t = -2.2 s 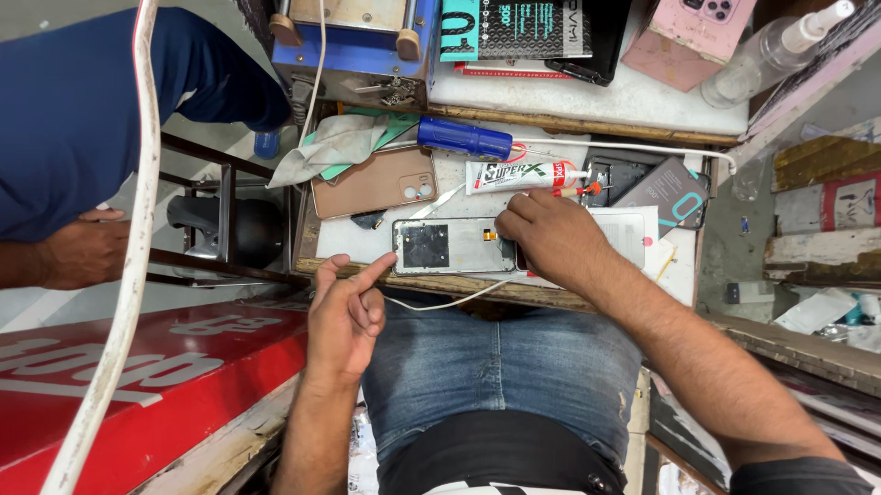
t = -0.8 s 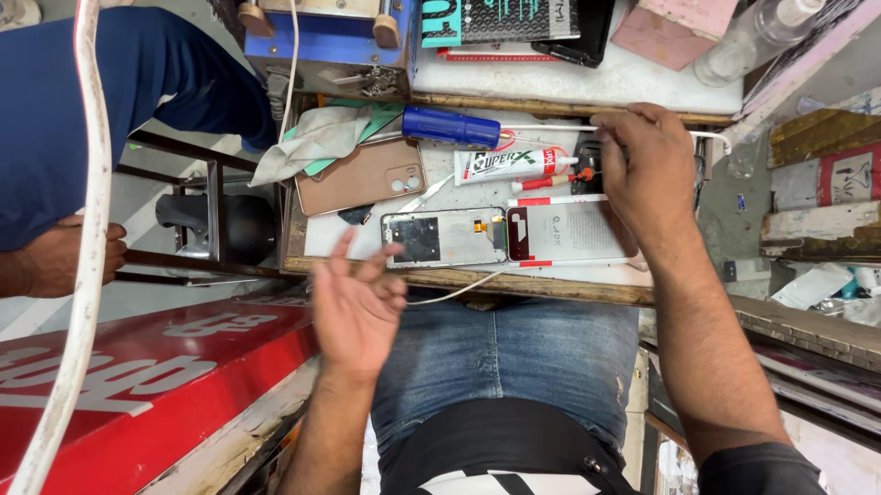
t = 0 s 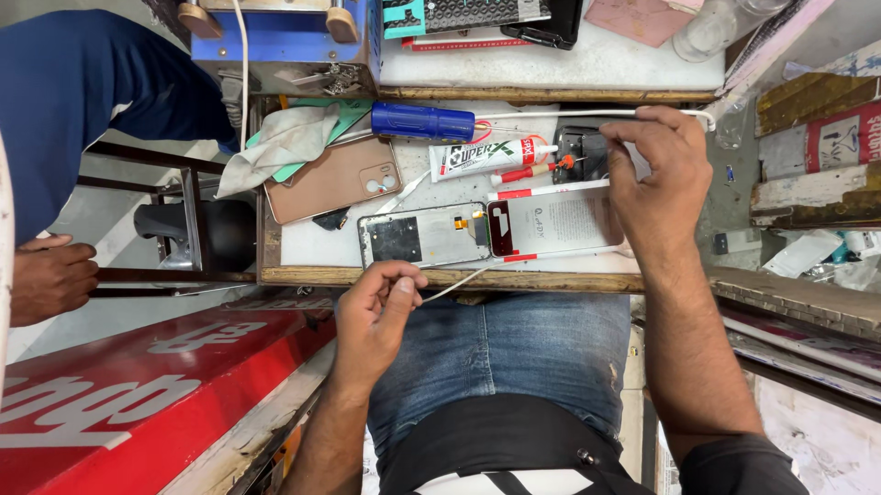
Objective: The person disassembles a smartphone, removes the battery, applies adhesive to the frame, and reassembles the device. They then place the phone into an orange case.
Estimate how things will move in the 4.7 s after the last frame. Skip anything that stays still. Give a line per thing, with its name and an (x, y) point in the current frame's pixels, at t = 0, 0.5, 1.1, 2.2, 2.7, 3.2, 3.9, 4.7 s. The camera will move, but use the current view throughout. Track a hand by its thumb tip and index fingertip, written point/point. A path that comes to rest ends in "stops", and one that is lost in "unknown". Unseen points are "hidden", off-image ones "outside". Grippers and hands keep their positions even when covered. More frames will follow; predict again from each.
white and red screen box: (562, 223) (562, 223) (562, 223) (562, 223) (562, 223) (562, 223) (548, 180) (548, 183)
left hand: (409, 282)/(418, 272) (458, 274)/(455, 262) (513, 258)/(512, 244) (515, 251)/(506, 240) (515, 247)/(506, 234) (542, 259)/(565, 201) (503, 240)/(500, 203) (504, 255)/(500, 245)
right hand: (621, 141)/(610, 126) (594, 259)/(584, 250) (542, 277)/(537, 261) (543, 269)/(536, 253) (568, 282)/(562, 261) (579, 286)/(598, 255) (513, 265)/(534, 185) (516, 271)/(536, 198)

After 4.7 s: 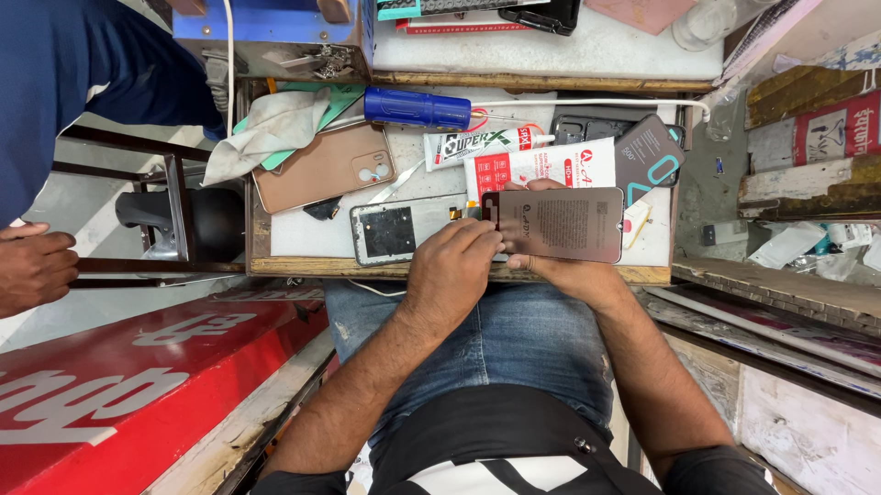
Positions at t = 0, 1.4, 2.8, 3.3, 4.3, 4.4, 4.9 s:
replacement phone screen with silver back: (553, 224) (554, 203) stops
opened smartphone frame: (414, 230) (414, 230) (437, 225) (424, 229) stops
white and red screen box: (542, 173) (546, 177) (558, 209) stops
left hand: (497, 245)/(493, 236) (349, 227)/(351, 206) (422, 205)/(415, 195) (307, 260)/(303, 248) (395, 197)/(398, 180) (435, 181)/(454, 160) (535, 127)/(528, 121)
right hand: (509, 262)/(530, 188) (612, 226)/(629, 175) (581, 253)/(596, 201) (668, 301)/(659, 282) (615, 279)/(620, 259) (606, 286)/(608, 266) (571, 254)/(575, 227)

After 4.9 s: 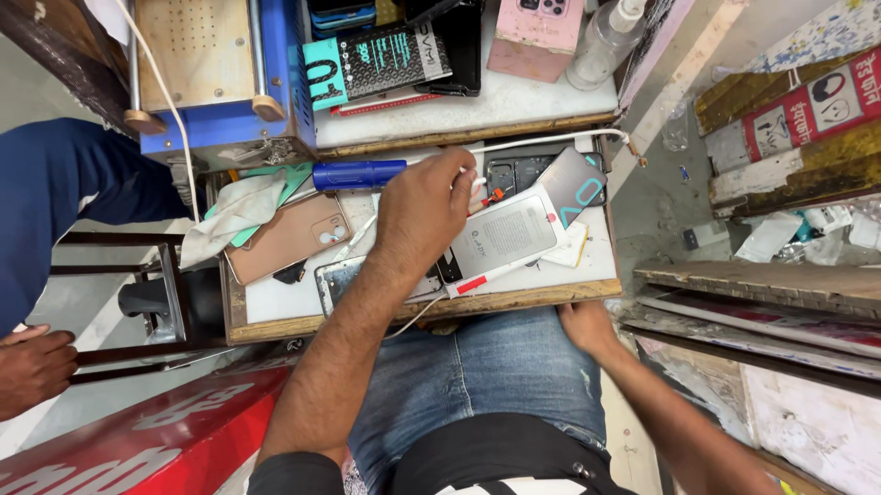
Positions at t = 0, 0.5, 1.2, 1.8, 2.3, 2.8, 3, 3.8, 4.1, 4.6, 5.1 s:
white Super X glue tube: (424, 196) (424, 196) (424, 196) (445, 189) (330, 273) (461, 375) (435, 367) (347, 344) (365, 343) (407, 356) (324, 334)
small white glue cap: (479, 182) (479, 182) (479, 182) (478, 181) (329, 229) (509, 355) (491, 350) (512, 299) (473, 324) (496, 318) (516, 313)
left hand: (474, 172)/(467, 168) (458, 166)/(451, 157) (330, 186)/(324, 168) (430, 203)/(441, 173) (347, 292)/(333, 258) (465, 399)/(465, 353) (438, 383)/(430, 351) (338, 364)/(347, 331) (361, 361)/(364, 329) (410, 377)/(403, 350) (324, 355)/(319, 322)
right hand: (543, 279)/(545, 253) (515, 228)/(512, 196) (525, 215)/(521, 187) (551, 204)/(545, 180) (597, 306)/(595, 290) (520, 343)/(511, 323) (505, 340)/(500, 328) (518, 304)/(509, 287) (492, 316)/(479, 312) (480, 328)/(485, 319) (500, 312)/(507, 316)

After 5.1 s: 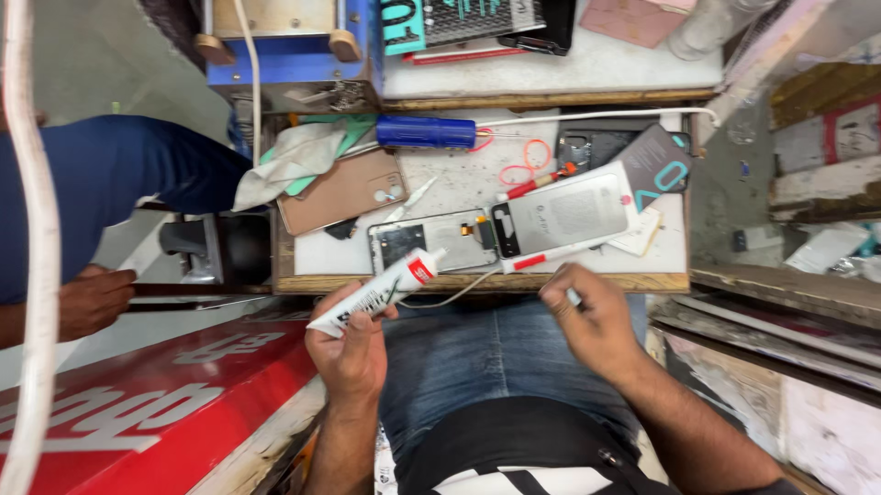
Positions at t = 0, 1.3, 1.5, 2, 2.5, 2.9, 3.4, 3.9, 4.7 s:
white Super X glue tube: (373, 296) (360, 248) (410, 257) (426, 252) (428, 250) (425, 253) (421, 253) (412, 256) (404, 258)
left hand: (364, 317)/(360, 283) (358, 263)/(348, 239) (412, 276)/(393, 254) (429, 271)/(413, 248) (427, 267)/(413, 246) (423, 269)/(411, 247) (416, 269)/(404, 249) (411, 272)/(399, 252) (400, 274)/(387, 256)
right hand: (545, 294)/(551, 298) (457, 282)/(447, 244) (462, 292)/(459, 248) (464, 295)/(456, 253) (468, 295)/(455, 250) stops

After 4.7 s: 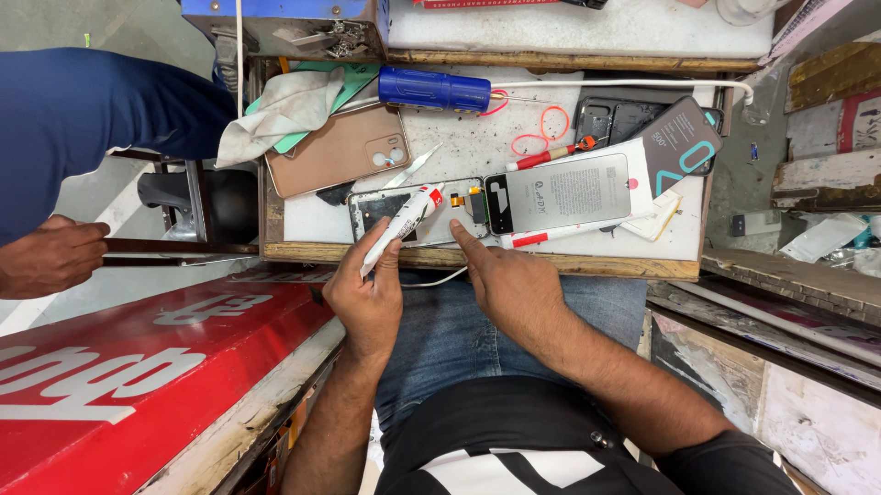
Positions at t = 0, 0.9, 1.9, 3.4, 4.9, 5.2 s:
white Super X glue tube: (402, 227) (378, 236) (326, 250) (385, 237) (357, 238) (346, 238)
left hand: (397, 243)/(384, 223) (376, 249)/(359, 228) (326, 264)/(314, 247) (384, 248)/(368, 230) (356, 247)/(341, 233) (344, 246)/(329, 233)
right hand: (469, 267)/(459, 221) (471, 266)/(459, 221) (427, 263)/(417, 232) (428, 272)/(411, 242) stops

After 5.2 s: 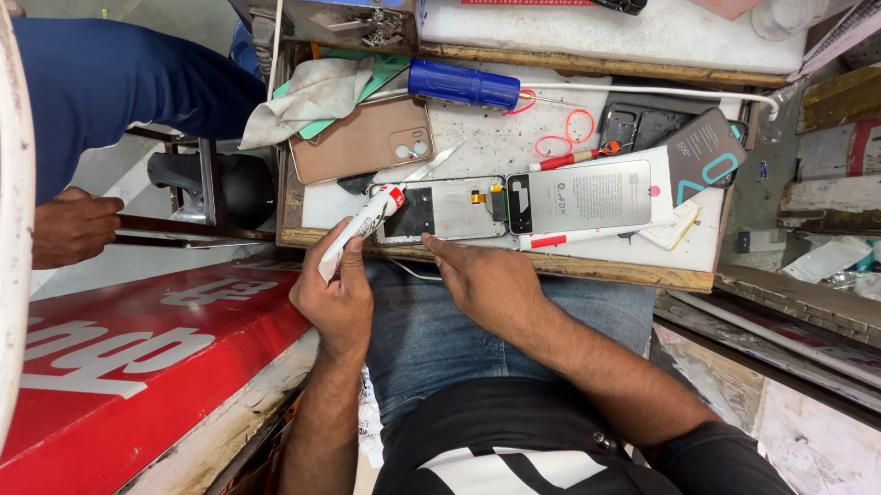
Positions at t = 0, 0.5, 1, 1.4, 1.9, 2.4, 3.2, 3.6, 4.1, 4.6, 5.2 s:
white Super X glue tube: (359, 230) (341, 231) (332, 235) (330, 241) (354, 237) (438, 202) (427, 208) (420, 212) (407, 213) (393, 217) (390, 217)
left hand: (357, 238)/(343, 224) (338, 237)/(325, 224) (331, 245)/(316, 230) (328, 250)/(311, 235) (341, 232)/(342, 218) (433, 196)/(438, 199) (424, 204)/(428, 204) (417, 206)/(420, 202) (405, 208)/(406, 207) (391, 211)/(392, 209) (387, 212)/(389, 214)
right hand: (440, 267)/(426, 236) (443, 265)/(428, 235) (443, 265)/(427, 235) (440, 265)/(426, 234) (445, 326)/(436, 315) (444, 290)/(434, 286) stops

